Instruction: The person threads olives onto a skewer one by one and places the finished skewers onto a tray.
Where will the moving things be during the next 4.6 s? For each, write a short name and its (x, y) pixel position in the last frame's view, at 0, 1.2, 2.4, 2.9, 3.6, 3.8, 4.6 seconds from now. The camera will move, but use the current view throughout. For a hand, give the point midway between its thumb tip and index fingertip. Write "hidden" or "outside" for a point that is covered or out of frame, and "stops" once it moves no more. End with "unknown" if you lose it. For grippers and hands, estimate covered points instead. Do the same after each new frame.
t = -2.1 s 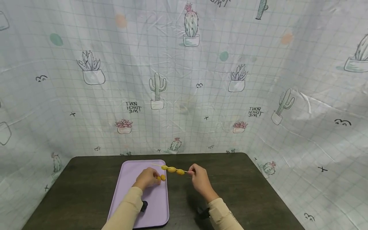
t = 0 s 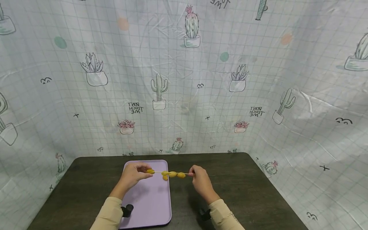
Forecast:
yellow olive: (151, 171) (153, 174) (155, 167) (157, 165) (161, 165) (162, 166) (159, 171)
yellow olive: (166, 178) (166, 178) (166, 178) (166, 178) (161, 176) (157, 174) (149, 170)
left hand: (159, 171) (161, 175) (163, 174) (170, 175) (167, 177) (163, 174) (157, 170)

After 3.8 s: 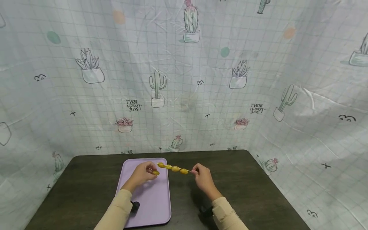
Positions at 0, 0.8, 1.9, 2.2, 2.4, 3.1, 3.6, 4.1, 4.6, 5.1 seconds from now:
wooden skewer with yellow olives: (179, 170) (177, 172) (177, 172) (175, 172) (174, 172) (171, 172) (165, 171) (162, 175) (144, 184) (141, 184)
yellow olive: (161, 165) (158, 170) (157, 171) (156, 170) (155, 169) (153, 167) (149, 166) (149, 167) (143, 171) (141, 169)
yellow olive: (156, 172) (148, 169) (149, 171) (147, 168) (147, 169) (146, 165) (144, 164) stops
left hand: (163, 173) (156, 169) (158, 171) (156, 168) (156, 168) (143, 165) (135, 165) (134, 165) (134, 166) (131, 168)
right hand: (198, 170) (196, 172) (195, 171) (194, 171) (193, 171) (190, 172) (183, 172) (179, 177) (153, 190) (149, 191)

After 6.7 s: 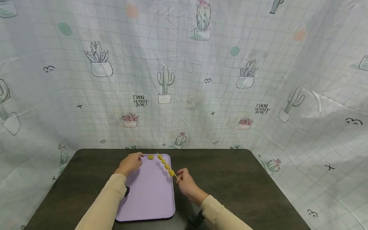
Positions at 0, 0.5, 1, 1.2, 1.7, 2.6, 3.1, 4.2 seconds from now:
wooden skewer with yellow olives: (169, 170) (178, 166) (181, 165) (181, 165) (179, 167) (177, 170) stops
yellow olive: (160, 157) (168, 154) (168, 154) (168, 154) (161, 160) (159, 164) stops
left hand: (150, 159) (159, 157) (159, 160) (158, 162) (157, 160) (158, 161) stops
right hand: (184, 176) (194, 172) (197, 170) (198, 169) (196, 171) stops

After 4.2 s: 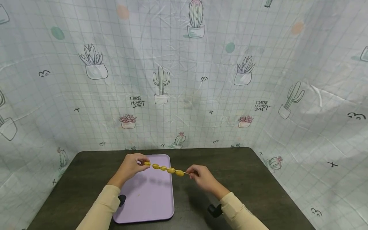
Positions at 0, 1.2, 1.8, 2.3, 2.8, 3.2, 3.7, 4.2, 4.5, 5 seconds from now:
wooden skewer with yellow olives: (175, 172) (175, 173) (173, 172) (172, 173) (172, 174) (170, 176) (168, 173) (164, 171) (163, 173) (156, 176)
left hand: (157, 164) (157, 165) (156, 165) (156, 166) (155, 168) (154, 168) (152, 162) (146, 162) (145, 165) (143, 166)
right hand: (195, 173) (194, 174) (193, 175) (192, 175) (190, 176) (190, 177) (188, 176) (181, 175) (177, 177) (167, 180)

